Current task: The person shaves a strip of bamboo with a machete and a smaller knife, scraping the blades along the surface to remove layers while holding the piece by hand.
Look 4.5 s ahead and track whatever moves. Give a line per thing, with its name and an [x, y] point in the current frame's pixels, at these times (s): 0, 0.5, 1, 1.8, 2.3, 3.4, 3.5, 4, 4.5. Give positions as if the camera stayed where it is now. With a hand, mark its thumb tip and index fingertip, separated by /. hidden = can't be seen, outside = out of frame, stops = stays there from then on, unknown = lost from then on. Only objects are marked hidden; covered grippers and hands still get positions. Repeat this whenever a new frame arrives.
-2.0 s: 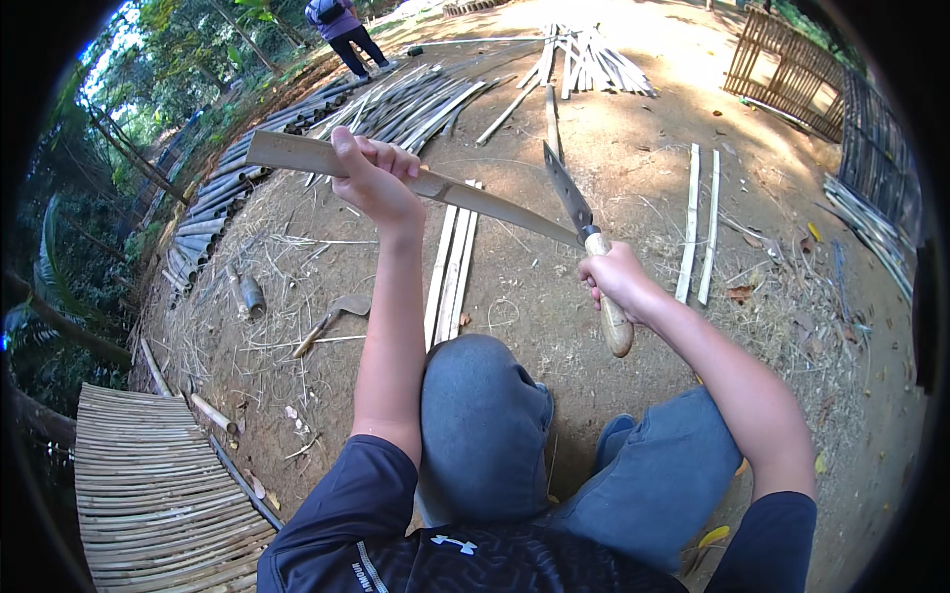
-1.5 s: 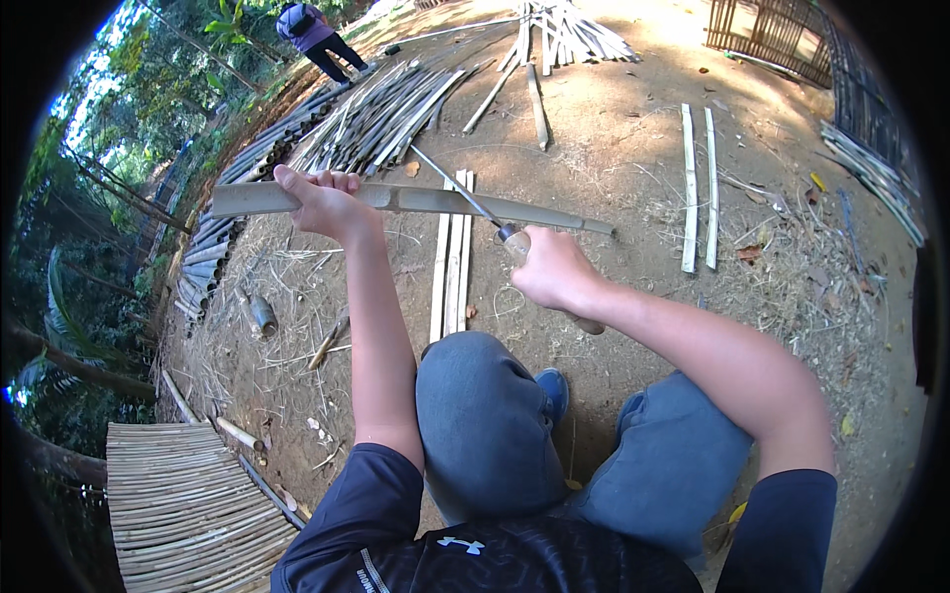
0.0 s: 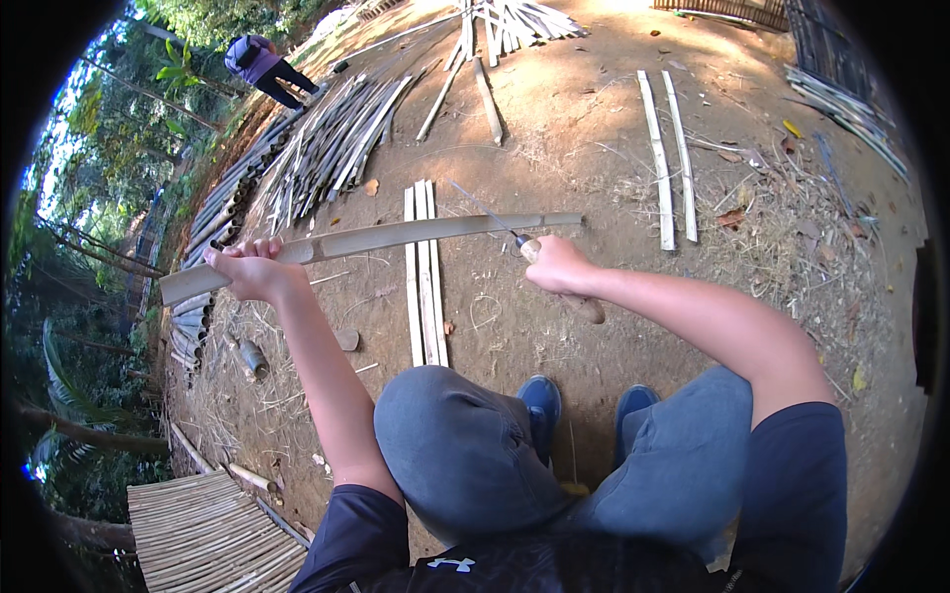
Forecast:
long bamboo strip: [371, 237] [385, 235] [386, 245] [391, 239] [379, 229] [411, 226] [417, 226] [397, 207] [402, 234]
wooden-handled machete: [521, 242] [536, 235] [506, 249] [539, 234] [603, 226] [853, 194] [848, 193] [645, 136] [564, 237]
left hand: [205, 254]/[239, 258] [203, 257]/[234, 260] [209, 273]/[235, 275] [208, 259]/[235, 262] [212, 246]/[242, 251] [202, 239]/[235, 251] [210, 233]/[243, 245] [287, 183]/[317, 181] [313, 221]/[338, 235]
right hand: [537, 271]/[537, 264] [548, 265]/[549, 261] [532, 271]/[531, 266] [558, 262]/[562, 257] [602, 240]/[604, 244] [843, 193]/[841, 204] [840, 191]/[839, 200] [653, 167]/[655, 167] [576, 268]/[586, 263]

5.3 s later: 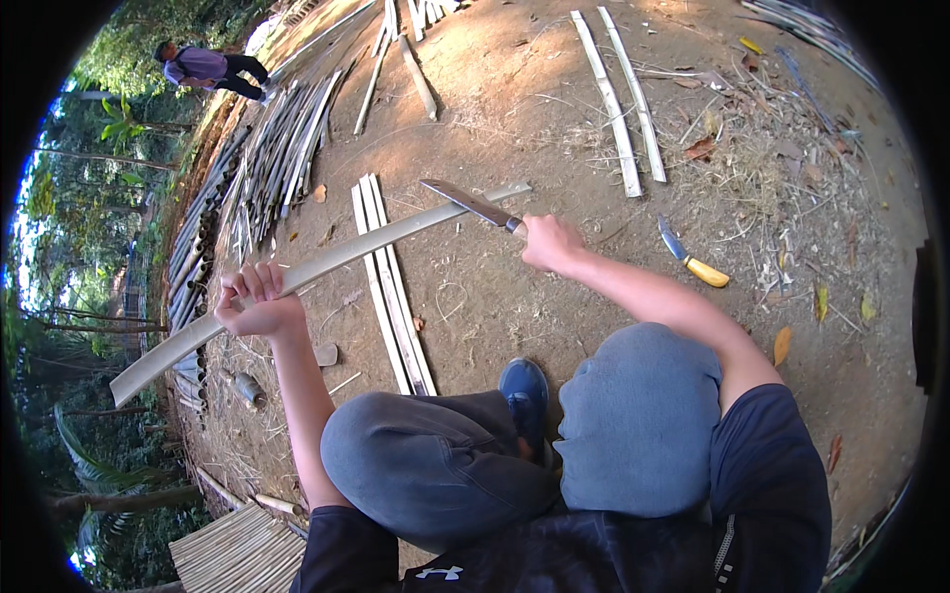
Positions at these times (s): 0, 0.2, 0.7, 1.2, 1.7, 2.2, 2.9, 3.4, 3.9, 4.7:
long bamboo strip: [315, 267] [316, 265] [313, 267] [312, 261] [288, 245] [301, 263] [298, 268] [309, 270] [336, 253] [328, 264]
wooden-handled machete: [505, 221] [513, 225] [539, 220] [566, 208] [565, 220] [536, 223] [562, 239] [565, 245] [580, 235] [558, 255]
left hand: [224, 287]/[241, 291] [225, 289]/[242, 294] [225, 287]/[240, 292] [229, 280]/[244, 283] [293, 211]/[292, 210] [261, 245]/[274, 252] [265, 251]/[279, 259] [261, 250]/[275, 257] [262, 249]/[274, 257] [258, 260]/[268, 264]
right hand: [531, 245]/[533, 239] [538, 248]/[536, 239] [560, 241]/[561, 234] [573, 226]/[575, 222] [570, 243]/[572, 241] [551, 257]/[555, 248] [571, 262]/[574, 255] [580, 262]/[583, 258] [582, 260]/[586, 256] [571, 280]/[573, 276]

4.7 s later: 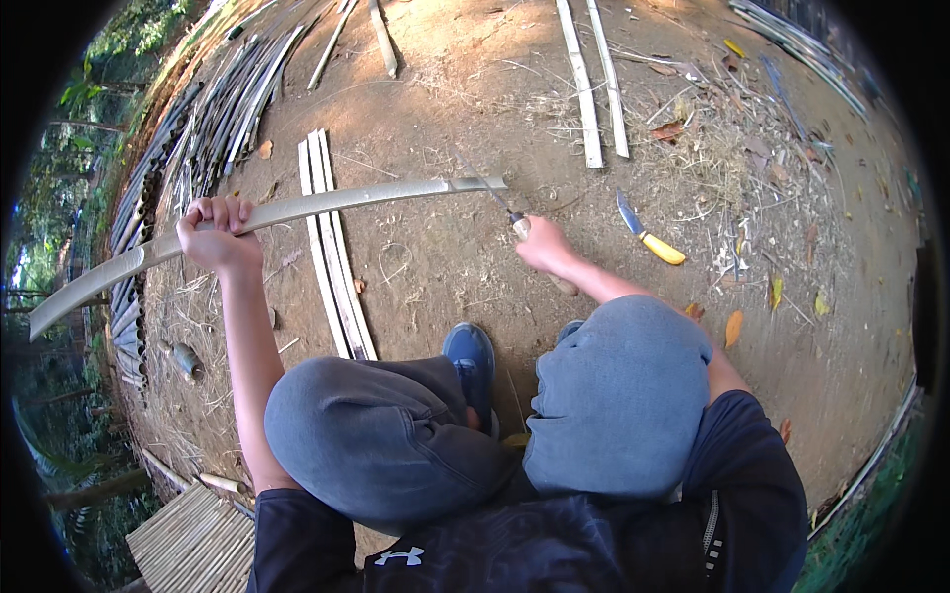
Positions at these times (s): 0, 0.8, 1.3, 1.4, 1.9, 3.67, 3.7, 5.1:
wooden-handled machete: [514, 218] [474, 214] [480, 208] [477, 213] [530, 208] [537, 225] [535, 227] [529, 234]
right hand: [525, 244]/[527, 241] [496, 243]/[498, 238] [503, 240]/[503, 232] [504, 240]/[504, 233] [535, 228]/[537, 229] [544, 248]/[546, 245] [542, 250]/[544, 246] [541, 260]/[543, 253]

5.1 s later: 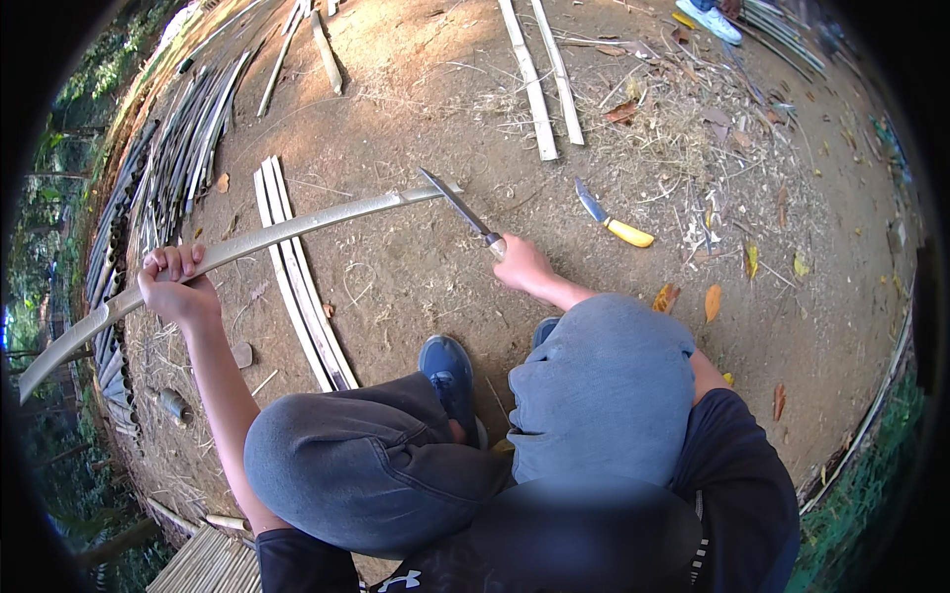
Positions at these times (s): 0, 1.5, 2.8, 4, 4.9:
long bamboo strip: [232, 248] [237, 236] [241, 218] [208, 231] [215, 241]
wooden-handled machete: [488, 237] [509, 223] [480, 221] [485, 224] [443, 221]
left hand: [155, 260]/[161, 264] [108, 309]/[160, 248] [137, 241]/[157, 238] [129, 243]/[155, 237] [134, 245]/[156, 257]
right hand: [504, 263]/[505, 254] [509, 252]/[513, 247] [489, 253]/[493, 240] [490, 257]/[496, 252] [465, 246]/[468, 237]

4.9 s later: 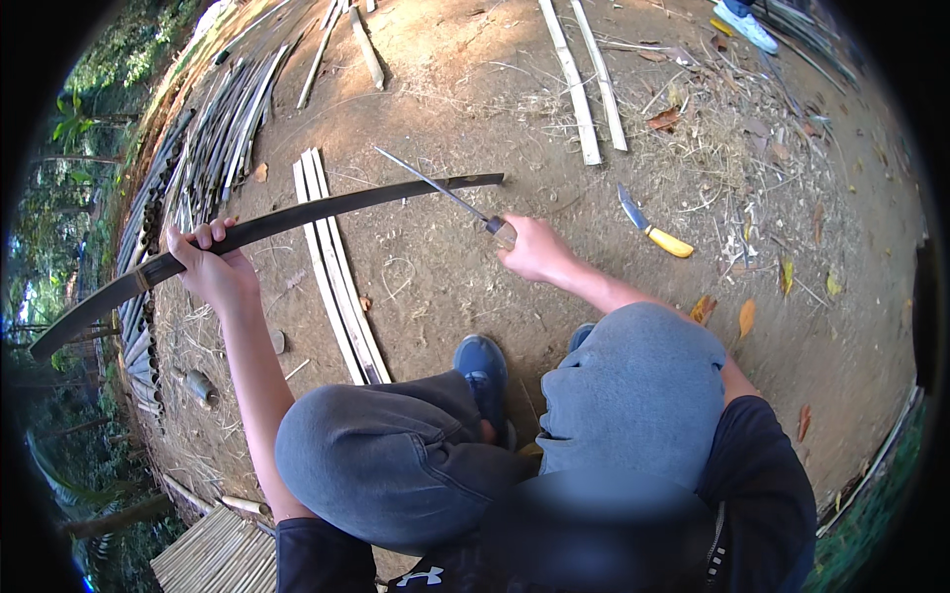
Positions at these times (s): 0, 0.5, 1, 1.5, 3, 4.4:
wooden-handled machete: [487, 221] [478, 217] [492, 209] [518, 203] [478, 223] [513, 211]
right hand: [508, 247]/[511, 238] [506, 243]/[505, 240] [512, 239]/[513, 233] [529, 231]/[529, 227] [503, 251]/[503, 238] [531, 237]/[528, 234]

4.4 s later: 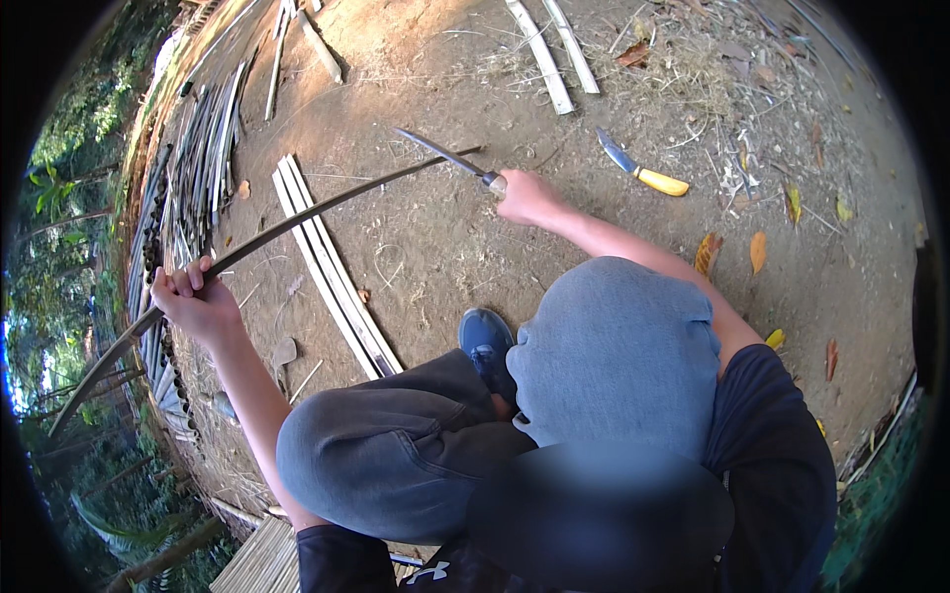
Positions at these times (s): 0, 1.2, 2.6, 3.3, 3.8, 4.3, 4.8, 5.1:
long bamboo strip: [242, 252] [240, 250] [242, 249] [204, 264] [177, 275] [214, 263] [233, 258] [241, 258]
wooden-handled machete: [487, 178] [527, 185] [474, 180] [468, 173] [425, 168] [435, 185] [464, 169] [475, 164]
left hand: [158, 271]/[173, 293] [151, 277]/[175, 287] [151, 280]/[170, 288] [157, 259]/[177, 269] [154, 250]/[183, 261] [147, 272]/[173, 278] [151, 281]/[174, 292] [160, 278]/[176, 294]
right hand: [510, 200]/[506, 198] [539, 213]/[537, 206] [494, 207]/[495, 198] [485, 206]/[482, 190] [452, 205]/[440, 182] [463, 212]/[462, 206] [480, 195]/[480, 191] [497, 185]/[496, 180]

